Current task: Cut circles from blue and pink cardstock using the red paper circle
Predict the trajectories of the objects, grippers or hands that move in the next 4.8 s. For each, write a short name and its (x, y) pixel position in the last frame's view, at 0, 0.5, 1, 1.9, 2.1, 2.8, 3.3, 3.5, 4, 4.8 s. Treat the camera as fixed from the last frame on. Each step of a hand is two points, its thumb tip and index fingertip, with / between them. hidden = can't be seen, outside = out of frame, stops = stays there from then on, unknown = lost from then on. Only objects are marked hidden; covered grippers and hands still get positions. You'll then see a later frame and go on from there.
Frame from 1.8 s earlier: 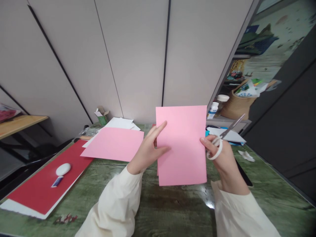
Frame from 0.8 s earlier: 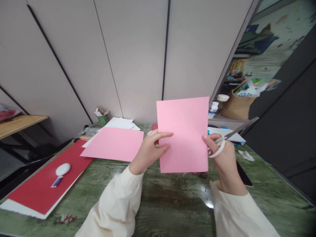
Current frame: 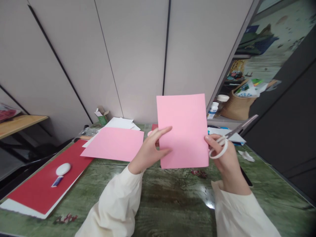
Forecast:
pink cardstock sheet: (183, 131) (181, 129) (179, 128) (177, 124) (176, 124) (176, 121) (175, 121) (173, 121) (171, 128) (185, 172)
white-handled scissors: (229, 136) (225, 135) (224, 135) (222, 136) (219, 134) (220, 136) (222, 135) (222, 135) (227, 136) (239, 144)
left hand: (170, 148)/(172, 128) (168, 146)/(170, 126) (167, 144)/(167, 124) (167, 145)/(168, 126) (166, 145)/(167, 123) (166, 144)/(165, 121) unknown
right hand: (204, 137)/(205, 142) (204, 138)/(205, 142) (203, 138)/(203, 142) (201, 139)/(200, 142) (200, 139)/(200, 144) (199, 140)/(201, 144) (202, 138)/(202, 143) (201, 139)/(200, 142) (203, 140)/(208, 150) (217, 156)/(219, 161)

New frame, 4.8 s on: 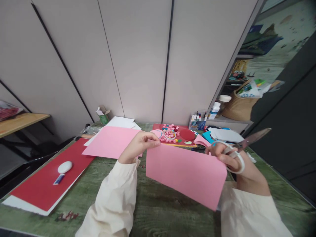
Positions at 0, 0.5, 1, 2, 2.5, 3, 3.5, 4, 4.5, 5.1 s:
pink cardstock sheet: (186, 172) (196, 184) (189, 184) (195, 197) (201, 188) (200, 209) (187, 206) (173, 180) (167, 172) (171, 154)
white-handled scissors: (241, 145) (249, 145) (245, 146) (239, 148) (230, 144) (214, 149) (175, 151) (185, 145) (180, 149) (199, 138)
left hand: (161, 143)/(158, 146) (161, 140)/(153, 146) (168, 154)/(168, 156) (174, 174)/(170, 173) (170, 162)/(174, 163) (171, 188)/(184, 188) (173, 171)/(176, 171) (167, 155)/(171, 155) (169, 152)/(170, 155) (167, 141)/(166, 130)
right hand: (219, 156)/(221, 162) (236, 156)/(234, 163) unknown

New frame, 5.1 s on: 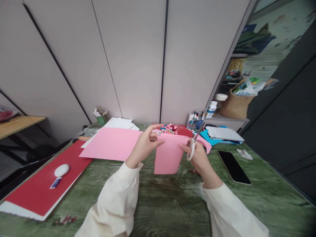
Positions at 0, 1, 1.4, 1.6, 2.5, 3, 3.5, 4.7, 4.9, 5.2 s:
pink cardstock sheet: (169, 153) (171, 158) (171, 157) (171, 157) (165, 177) (169, 179) (171, 153) (176, 165) (175, 160) (176, 164)
white-handled scissors: (196, 137) (204, 139) (204, 140) (205, 140) (211, 153) (214, 155) (212, 139) (216, 140) (219, 143) (217, 140)
left hand: (164, 141)/(164, 129) (166, 138)/(161, 142) (166, 139)/(160, 143) (166, 139)/(161, 142) (174, 148)/(169, 151) (178, 150)/(172, 152) (165, 135)/(161, 138) (169, 141)/(164, 144) stops
right hand: (180, 146)/(180, 143) (186, 142)/(186, 141) (187, 142)/(186, 142) (187, 142)/(186, 143) (189, 159)/(191, 158) (197, 168)/(197, 166) (194, 139)/(196, 140) (195, 141)/(195, 146) (195, 142)/(196, 146) (194, 141)/(193, 144)

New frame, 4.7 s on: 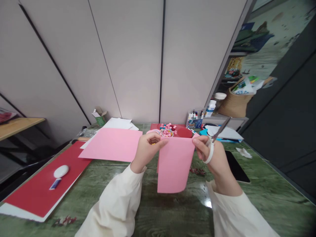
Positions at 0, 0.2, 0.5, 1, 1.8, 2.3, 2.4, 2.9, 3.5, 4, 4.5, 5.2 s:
pink cardstock sheet: (175, 165) (174, 160) (174, 164) (177, 166) (175, 162) (176, 162) (177, 164) (176, 161) (174, 165) (174, 167) (173, 169) (175, 176)
white-handled scissors: (214, 139) (217, 142) (215, 139) (210, 139) (207, 139) (208, 139) (209, 139) (206, 140) (201, 144) (206, 142) (200, 146) (197, 147)
left hand: (167, 141)/(163, 144) (167, 140)/(163, 143) (167, 141)/(163, 144) (168, 142)/(165, 144) (166, 140)/(162, 142) (165, 139)/(161, 142) (165, 139)/(161, 142) (164, 137)/(159, 141) (166, 139)/(166, 141) (170, 144)/(170, 146) (175, 146)/(174, 147) (175, 150)/(176, 153)
right hand: (194, 141)/(193, 146) (194, 141)/(194, 146) (192, 141)/(191, 143) (190, 142)/(192, 145) (187, 144)/(193, 147) (189, 143)/(193, 147) (189, 143)/(193, 146) (187, 143)/(191, 149) (183, 147)/(188, 151) (188, 142)/(189, 147) (182, 147)/(181, 148) (178, 151)/(181, 154)

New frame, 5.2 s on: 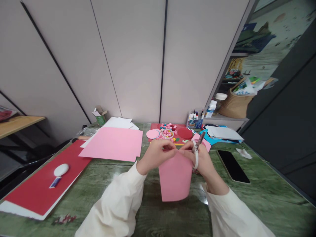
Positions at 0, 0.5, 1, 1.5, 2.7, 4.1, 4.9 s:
pink cardstock sheet: (175, 176) (173, 174) (175, 177) (174, 175) (180, 168) (175, 167) (173, 164)
white-handled scissors: (197, 147) (199, 146) (193, 147) (196, 146) (201, 142) (194, 144) (198, 145)
left hand: (175, 150)/(176, 152) (175, 149)/(175, 152) (175, 151)/(176, 154) (173, 149)/(174, 153) (171, 143)/(170, 146) (168, 141)/(166, 147) (172, 144)/(172, 144)
right hand: (179, 151)/(181, 153) (180, 149)/(182, 152) (178, 151)/(180, 153) (179, 148)/(181, 151) (185, 144)/(187, 147) (182, 147)/(183, 148) (184, 146)/(184, 147)

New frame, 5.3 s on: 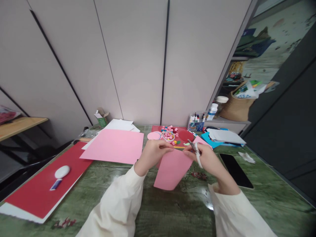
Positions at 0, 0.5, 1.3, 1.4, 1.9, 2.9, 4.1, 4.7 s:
pink cardstock sheet: (172, 169) (173, 182) (167, 175) (168, 171) (167, 163) (173, 161) (177, 158) (180, 155)
white-handled scissors: (196, 150) (185, 156) (185, 157) (187, 157) (190, 154) (195, 146) (198, 144) (202, 143)
left hand: (173, 149)/(175, 149) (174, 157)/(176, 159) (169, 152)/(172, 154) (168, 149)/(169, 153) (163, 140)/(165, 142) (162, 136)/(163, 137) (162, 138)/(162, 134) (169, 146)/(171, 136)
right hand: (184, 153)/(186, 154) (182, 159)/(182, 159) (187, 160)/(183, 159) (188, 159)/(184, 157) unknown

